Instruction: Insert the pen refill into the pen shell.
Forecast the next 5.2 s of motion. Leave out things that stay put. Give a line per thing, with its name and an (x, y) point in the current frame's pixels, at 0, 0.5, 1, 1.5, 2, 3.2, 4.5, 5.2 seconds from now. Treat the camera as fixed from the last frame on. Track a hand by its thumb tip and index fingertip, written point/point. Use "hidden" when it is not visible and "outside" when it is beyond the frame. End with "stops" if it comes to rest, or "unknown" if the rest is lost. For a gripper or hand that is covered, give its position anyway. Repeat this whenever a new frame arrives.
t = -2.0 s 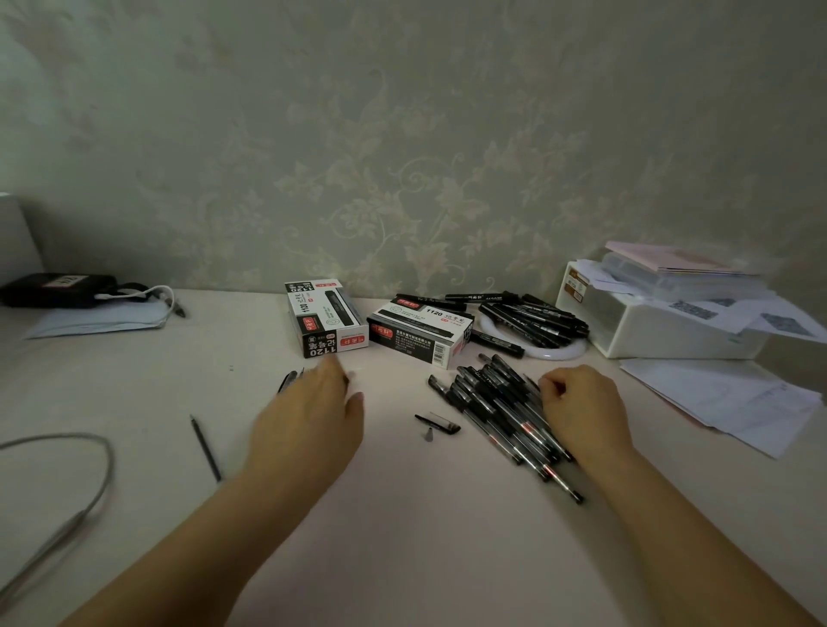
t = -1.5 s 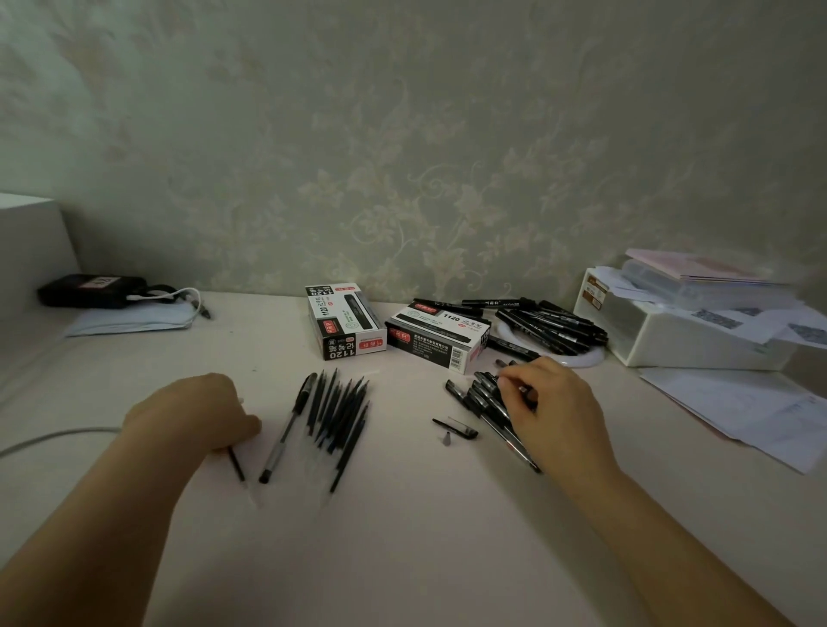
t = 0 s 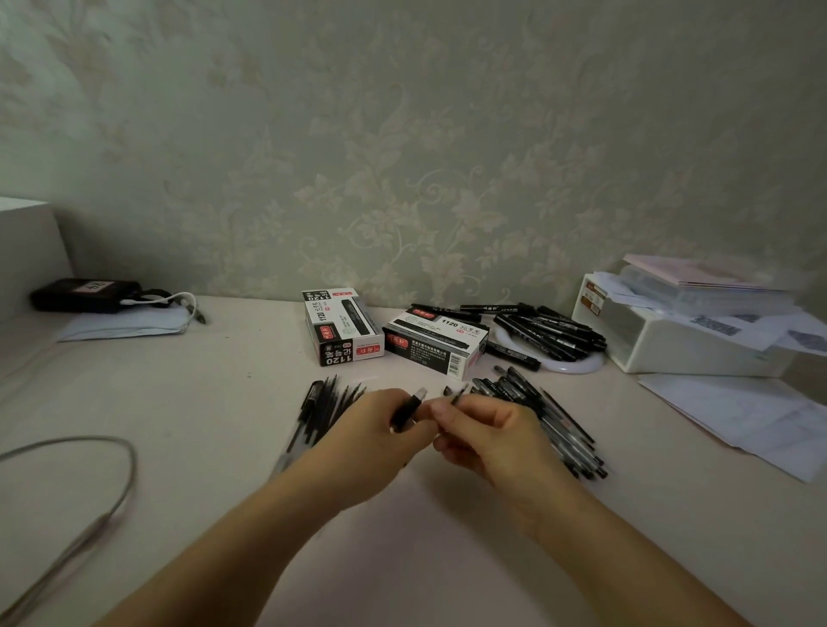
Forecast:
clear gel pen with black grip: (406, 411) (414, 418) (414, 426) (397, 413) (404, 428) (417, 429) (387, 411) (398, 425)
black ink refill: (452, 401) (495, 386) (476, 391) (423, 397) hidden hidden hidden hidden
small silver pen tip cone: (445, 446) (445, 446) (445, 446) (445, 430) (444, 412) (445, 430) (420, 407) hidden
left hand: (440, 412)/(426, 431) (441, 403)/(458, 415) (449, 415)/(463, 425) (427, 399)/(436, 392) (438, 420)/(447, 414) (441, 431)/(443, 433) (410, 407)/(414, 403) (427, 422)/(436, 420)
right hand: (435, 405)/(423, 410) (524, 363)/(496, 377) (504, 357)/(476, 377) (431, 428)/(433, 421) (446, 408)/(443, 401) (446, 403)/(445, 442) (441, 431)/(445, 412) (434, 436)/(429, 421)

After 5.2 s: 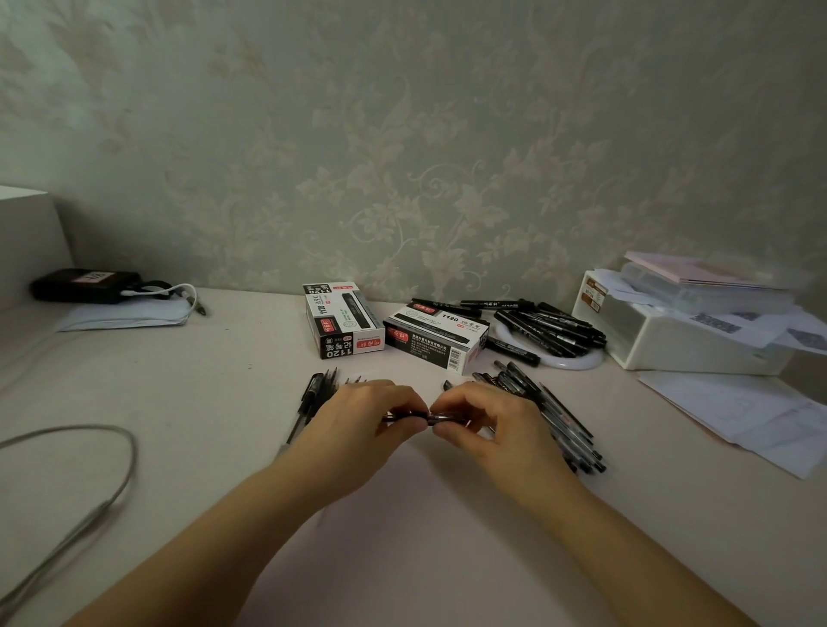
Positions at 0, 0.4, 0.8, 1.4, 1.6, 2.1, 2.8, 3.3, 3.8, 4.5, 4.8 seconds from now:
clear gel pen with black grip: (398, 416) (406, 418) (400, 409) (298, 386) (300, 386) (281, 424) stops
pen cap with black clip: (447, 419) (452, 422) (438, 399) hidden hidden hidden hidden hidden hidden hidden hidden
clear gel pen with black grip: hidden hidden hidden (485, 418) (474, 419) (415, 437) (407, 411) (398, 407) (412, 418) (422, 411) (422, 411)
pen cap with black clip: hidden hidden hidden (455, 392) (447, 398) (411, 359) (434, 392) (450, 414) (445, 449) stops
small silver pen tip cone: hidden hidden hidden hidden hidden hidden hidden (416, 398) (441, 413) stops
left hand: (427, 414)/(436, 412) (435, 415)/(443, 412) (418, 395)/(423, 394) (290, 374)/(278, 385) (295, 375)/(280, 381) (415, 375)/(435, 398) (444, 395)/(437, 417) (404, 403)/(402, 400) (429, 418)/(426, 407) (430, 404)/(434, 409) (429, 403)/(436, 407)
right hand: (434, 428)/(429, 414) (434, 433)/(430, 416) (428, 421)/(434, 369) (472, 410)/(479, 406) (467, 411)/(479, 415) (418, 406)/(408, 432) (444, 389)/(440, 400) (453, 425)/(455, 416) (440, 393)/(438, 414) (442, 404)/(441, 408) (444, 400)/(443, 405)

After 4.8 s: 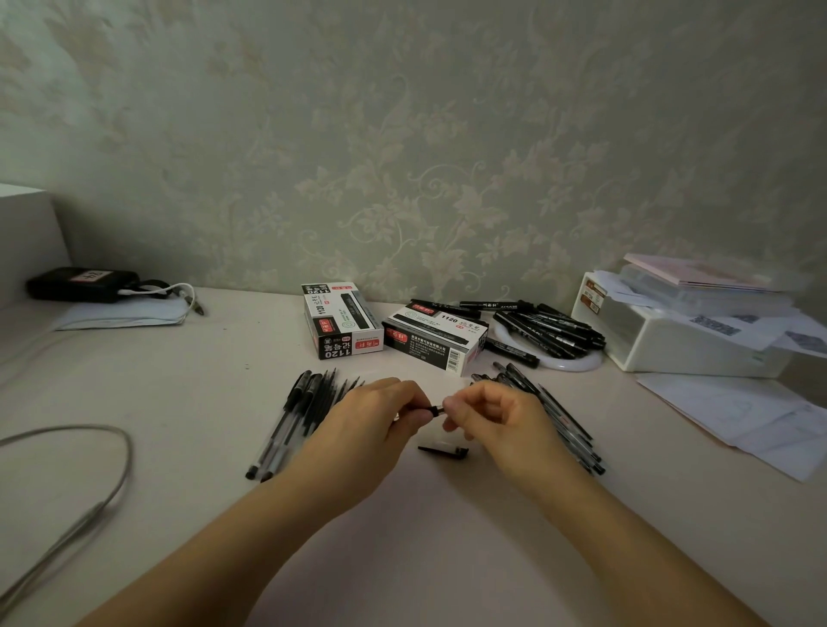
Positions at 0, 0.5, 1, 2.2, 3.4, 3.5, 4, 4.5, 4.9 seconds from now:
clear gel pen with black grip: (421, 412) (416, 409) (413, 412) (424, 404) (348, 413) (350, 410) (395, 387) (415, 405) (416, 406)
small silver pen tip cone: (445, 410) (459, 397) (463, 427) (462, 436) stops
thin pen refill: hidden (443, 402) (439, 406) (514, 367) hidden hidden hidden hidden hidden
black ink refill: hidden hidden hidden hidden (359, 418) (359, 417) (447, 389) (485, 377) (489, 374)
left hand: (428, 404)/(435, 408) (423, 401)/(427, 406) (419, 402)/(426, 407) (428, 401)/(448, 382) (350, 414)/(335, 413) (348, 409)/(335, 408) (440, 393)/(440, 403) (438, 394)/(450, 400) (441, 395)/(448, 400)
right hand: (443, 401)/(442, 406) (457, 392)/(454, 392) (460, 427)/(451, 414) (512, 359)/(504, 359) (480, 395)/(475, 397) (475, 398)/(470, 400) (409, 427)/(399, 425) (498, 364)/(478, 365) (499, 363)/(485, 363)

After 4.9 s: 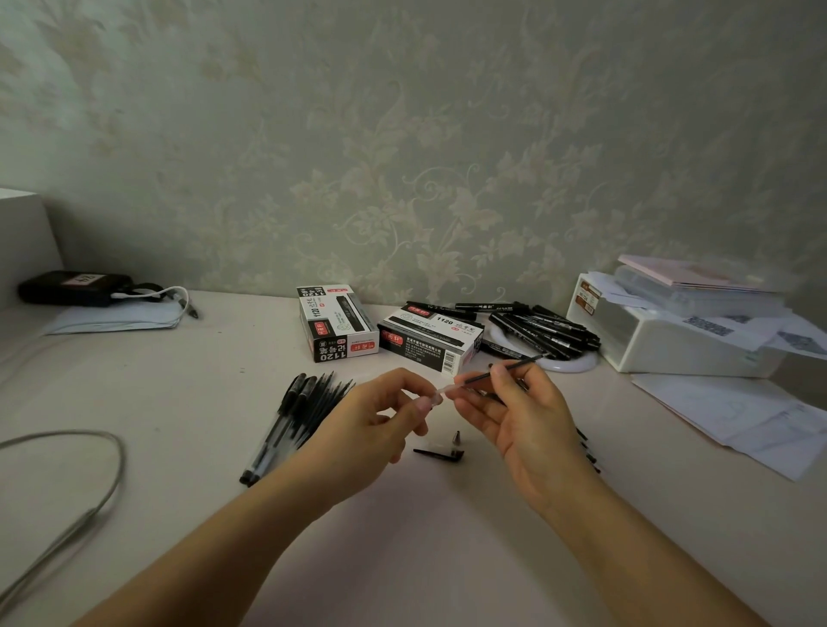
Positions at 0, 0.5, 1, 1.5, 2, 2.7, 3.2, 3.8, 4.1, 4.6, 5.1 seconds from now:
clear gel pen with black grip: (411, 408) (409, 407) (409, 409) (407, 414) (408, 416) (409, 421) (406, 425) (410, 422) (410, 422) (410, 417) (390, 408)
small silver pen tip cone: (457, 438) (457, 438) (457, 438) (458, 426) (454, 390) (436, 416) (438, 419) (440, 417) (437, 416) (437, 414) (420, 402)
black ink refill: (485, 376) (479, 379) (435, 396) (436, 401) (438, 404) hidden hidden hidden hidden hidden hidden
left hand: (436, 397)/(444, 402) (431, 396)/(441, 398) (428, 397)/(440, 401) (426, 401)/(438, 408) (426, 403)/(438, 408) (433, 419)/(438, 418) (439, 423)/(440, 426) (437, 425)/(433, 422) (437, 424)/(435, 421) (437, 423)/(429, 420) (399, 404)/(411, 398)
right hand: (494, 365)/(480, 365) (492, 366)/(479, 369) (443, 392)/(428, 392) (457, 422)/(453, 423) (458, 392)/(452, 389) (437, 418)/(435, 417) (439, 422)/(436, 414) (444, 400)/(444, 436) (436, 410)/(438, 430) (439, 404)/(441, 431) (435, 442)/(440, 436)

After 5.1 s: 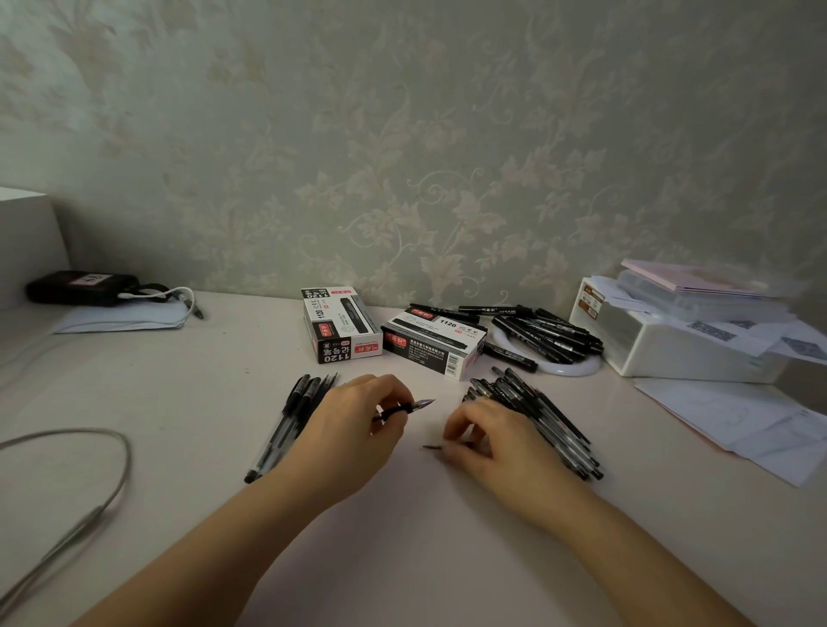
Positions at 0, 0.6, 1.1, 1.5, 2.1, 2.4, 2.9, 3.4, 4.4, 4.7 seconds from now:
clear gel pen with black grip: (394, 410) (409, 421) (414, 421) (418, 420) (293, 383) (290, 382) (267, 423) stops
pen cap with black clip: (439, 447) (451, 413) (454, 417) (455, 416) hidden hidden hidden hidden hidden hidden
clear gel pen with black grip: hidden hidden hidden hidden hidden (494, 427) (481, 425) (451, 410) (411, 412) (398, 408)
pen cap with black clip: hidden hidden hidden hidden hidden (471, 409) (462, 412) (472, 380) (435, 405) (461, 426)
left hand: (403, 406)/(415, 400) (424, 419)/(432, 406) (430, 415)/(435, 420) (433, 413)/(440, 417) (280, 378)/(269, 387) (289, 375)/(270, 386) (411, 404)/(406, 407) (447, 411)/(446, 430) (445, 416)/(412, 427) (403, 404)/(397, 406)
right hand: (439, 444)/(443, 438) (441, 423)/(434, 411) (448, 427)/(441, 414) (449, 424)/(442, 410) (481, 406)/(484, 406) (480, 416)/(491, 412) (471, 413)/(484, 412) (450, 399)/(441, 421) (447, 397)/(442, 400) (458, 433)/(459, 431)

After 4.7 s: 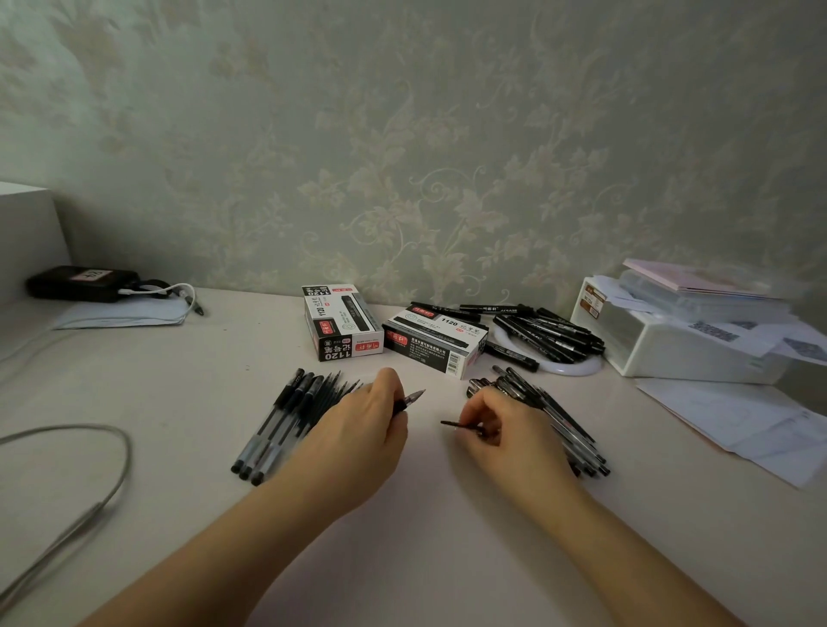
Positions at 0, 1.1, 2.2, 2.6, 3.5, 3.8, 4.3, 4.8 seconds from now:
clear gel pen with black grip: (399, 406) (419, 417) (413, 411) (416, 411) (412, 402) (423, 411) (406, 406) (383, 402)
small silver pen tip cone: (415, 396) (443, 415) (469, 395) (471, 395) (456, 444) stops
thin pen refill: hidden hidden (449, 402) (451, 402) (446, 389) (453, 395) (555, 372) hidden
left hand: (405, 402)/(398, 405) (435, 416)/(435, 416) (428, 409)/(427, 414) (425, 405)/(448, 395) (425, 400)/(449, 383) (440, 410)/(459, 384) (420, 402)/(435, 386) (399, 394)/(405, 379)
right hand: (459, 431)/(460, 430) (443, 401)/(440, 412) (465, 397)/(461, 391) (471, 394)/(466, 390) (444, 408)/(441, 413) (462, 389)/(448, 395) (563, 377)/(560, 389) (561, 401)/(559, 414)

